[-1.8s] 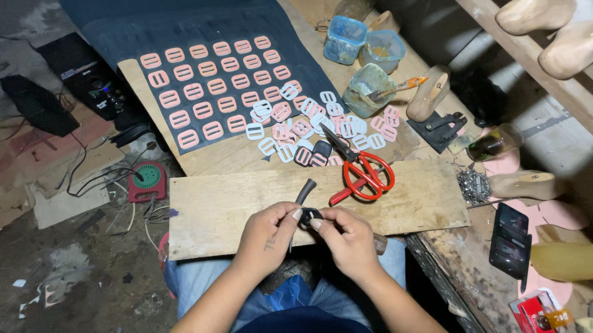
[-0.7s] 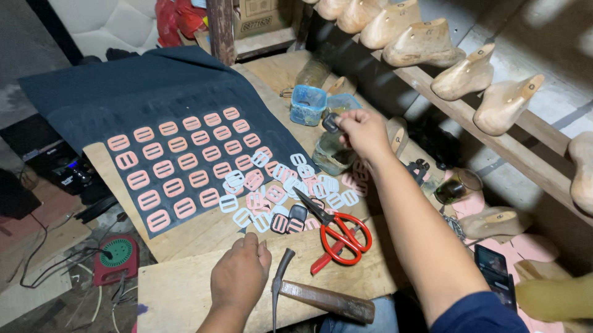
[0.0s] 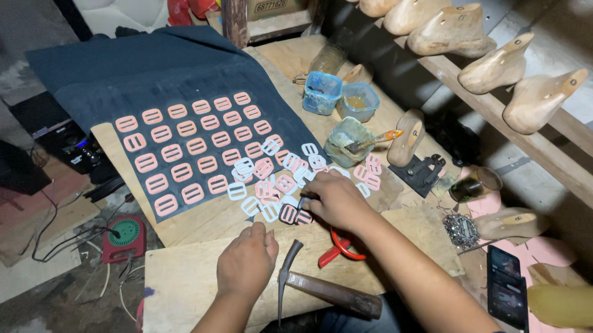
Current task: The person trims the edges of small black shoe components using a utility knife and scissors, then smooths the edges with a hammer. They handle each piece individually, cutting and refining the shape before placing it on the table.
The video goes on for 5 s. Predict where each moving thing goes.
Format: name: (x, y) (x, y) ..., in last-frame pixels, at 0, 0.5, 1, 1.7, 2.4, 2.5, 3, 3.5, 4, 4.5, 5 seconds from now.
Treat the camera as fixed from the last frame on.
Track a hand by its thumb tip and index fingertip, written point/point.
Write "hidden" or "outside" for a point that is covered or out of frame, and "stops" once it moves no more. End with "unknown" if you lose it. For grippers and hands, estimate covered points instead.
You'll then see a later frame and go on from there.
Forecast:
red-handled scissors: (345, 242) (345, 242) (347, 219) (387, 215) (382, 208) stops
wooden-handled hammer: (326, 291) (326, 291) (326, 291) (326, 291) (348, 240) (394, 214) (417, 236) stops
red utility knife: (330, 255) (330, 255) (330, 255) (330, 255) (330, 255) (330, 255) (354, 241) (333, 220) (339, 234) (326, 226) (317, 232)
black-covered buckle piece: (288, 214) hidden hidden (273, 230) (281, 232) (283, 233) (287, 229) (285, 227) stops
left hand: (269, 230)/(258, 233) (267, 230)/(259, 216) (288, 220)/(289, 200) (271, 244)/(270, 233) (270, 238)/(274, 229) (271, 239)/(277, 232) (284, 242)/(283, 230) (282, 240)/(281, 226) (279, 240)/(278, 226) (286, 245)/(270, 253) (251, 279)/(234, 290)
right hand: (305, 203)/(304, 191) (283, 212)/(284, 205) (349, 234)/(361, 220) (389, 226)/(403, 222) (349, 253)/(359, 239) (383, 222)/(398, 217) (350, 261)/(339, 230) (337, 236)/(336, 208) (323, 235)/(322, 225) (309, 224)/(308, 219) (305, 225)/(306, 219)

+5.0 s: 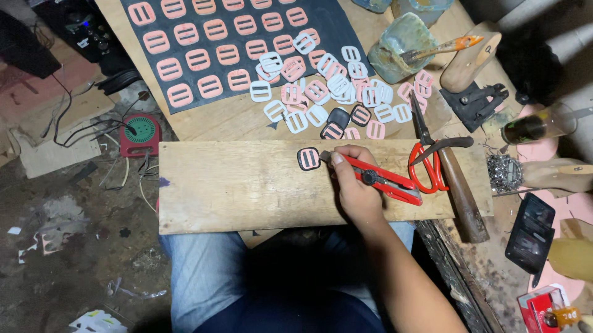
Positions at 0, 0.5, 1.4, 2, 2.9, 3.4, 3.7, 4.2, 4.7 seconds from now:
red utility knife: (374, 179) (365, 179) (358, 174) (381, 175) (379, 170) (370, 168) (361, 160) (352, 158) (347, 160)
left hand: (278, 222)/(256, 232) (249, 203)/(231, 209) (188, 179)/(171, 183) (151, 166)/(132, 166) unknown
right hand: (337, 159)/(338, 152) (337, 158)/(337, 152) (335, 153)/(337, 151) (337, 157)/(339, 152) (337, 156)/(338, 149) (332, 155)/(335, 145) (326, 152)/(329, 141) (320, 152)/(322, 146) (320, 157)/(322, 157)

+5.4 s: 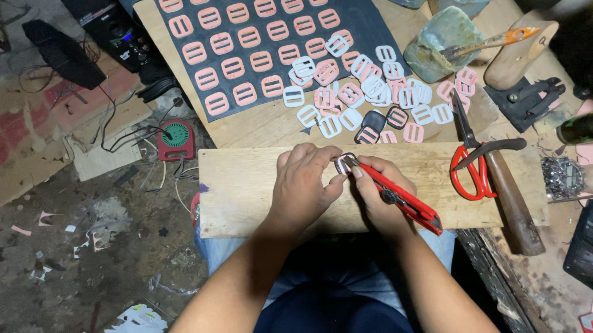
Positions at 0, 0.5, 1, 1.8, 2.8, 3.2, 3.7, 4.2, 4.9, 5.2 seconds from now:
red utility knife: (395, 194) (383, 203) (402, 199) (399, 210) (443, 196) (447, 196) (445, 200) (444, 201) (452, 209) (444, 206)
black-covered buckle piece: (346, 164) (347, 164) (349, 166) (351, 164) (313, 122) stops
black-covered buckle piece: (367, 136) (367, 136) (367, 136) (367, 136) (367, 136) (369, 137) (369, 139) (369, 141) (369, 167) (367, 168)
left hand: (342, 180)/(338, 154) (341, 181)/(339, 158) (342, 178)/(348, 157) (343, 164)/(337, 156) (377, 138)/(367, 131) (372, 129)/(366, 125) (370, 136)/(371, 128) (367, 142)/(367, 134) (372, 162)/(376, 156) (370, 183)/(369, 170)
right hand: (357, 171)/(361, 158) (349, 179)/(354, 170) (361, 180)/(363, 168) (363, 187)/(366, 174) (405, 171)/(402, 161) (412, 172)/(407, 162) (409, 177)/(400, 169) (411, 179)/(401, 171) (416, 186)/(406, 176) (408, 181)/(406, 169)

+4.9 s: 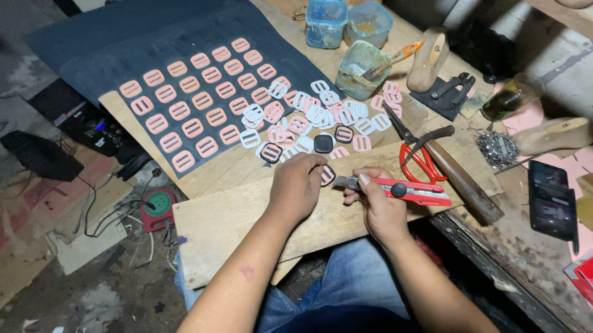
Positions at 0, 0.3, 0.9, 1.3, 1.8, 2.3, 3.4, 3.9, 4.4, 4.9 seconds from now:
red utility knife: (399, 190) (391, 189) (381, 185) (377, 186) (374, 191) (385, 190) (373, 191) (387, 192) (390, 166) (384, 185)
left hand: (319, 166)/(322, 161) (321, 184)/(317, 173) (325, 185)/(323, 175) (327, 185)/(325, 174) (326, 185)/(324, 177) (327, 185)/(321, 171) (324, 184)/(322, 163) (326, 187)/(324, 164) (333, 192)/(324, 180) (332, 187)/(328, 176)
right hand: (364, 178)/(355, 173) (355, 175)/(353, 167) (347, 173)/(348, 162) (344, 175)/(344, 162) (341, 178)/(341, 169) (349, 176)/(349, 167) (338, 179)/(340, 167) (352, 177)/(349, 166) (360, 152)/(354, 143) (351, 173)/(349, 163)

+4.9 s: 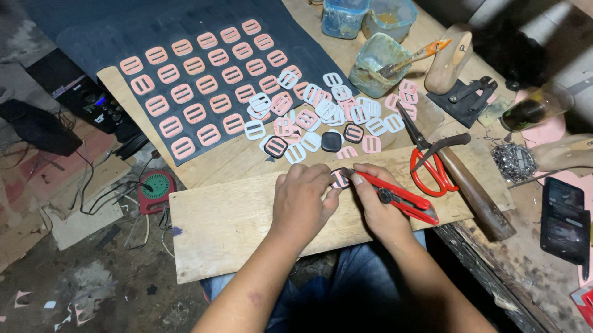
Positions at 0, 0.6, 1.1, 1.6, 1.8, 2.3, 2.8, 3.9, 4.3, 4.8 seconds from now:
red utility knife: (391, 195) (387, 209) (383, 204) (390, 208) (406, 191) (409, 188) (409, 189) (391, 193) (385, 193) (384, 201)
black-covered buckle piece: (339, 179) (339, 177) (336, 176) (338, 177) (338, 175) (283, 136) stops
black-covered buckle piece: (331, 142) (331, 142) (331, 142) (331, 142) (331, 142) (331, 142) (338, 177) stops
left hand: (336, 193)/(333, 181) (336, 191)/(332, 181) (334, 192)/(331, 179) (334, 193)/(332, 182) (333, 190)/(328, 175) (327, 148)/(330, 131) (328, 187)/(339, 176) (330, 190)/(330, 181) stops
right hand: (358, 179)/(356, 167) (352, 185)/(354, 174) (346, 185)/(349, 172) (356, 184)/(356, 175) (372, 174)/(370, 164) (378, 169)/(374, 160) (376, 171)/(373, 161) (355, 179)/(355, 166) (350, 178)/(351, 167) (350, 182)/(351, 174)

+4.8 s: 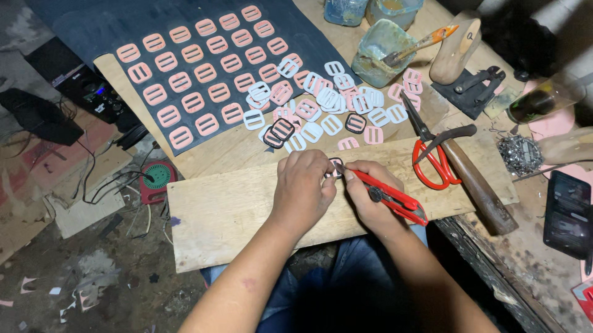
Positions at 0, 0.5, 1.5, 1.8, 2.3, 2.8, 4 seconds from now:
red utility knife: (384, 193) (382, 193) (399, 192) (400, 191) (386, 187) (384, 192) (397, 199)
left hand: (330, 182)/(330, 172) (331, 182)/(331, 165) (339, 184)/(337, 157) (333, 189)/(338, 164) stops
right hand: (349, 174)/(351, 166) (346, 176)/(348, 167) (367, 169)/(369, 157) (369, 168)/(369, 155) (352, 170)/(355, 158) (349, 172)/(353, 163) (361, 177)/(363, 168)

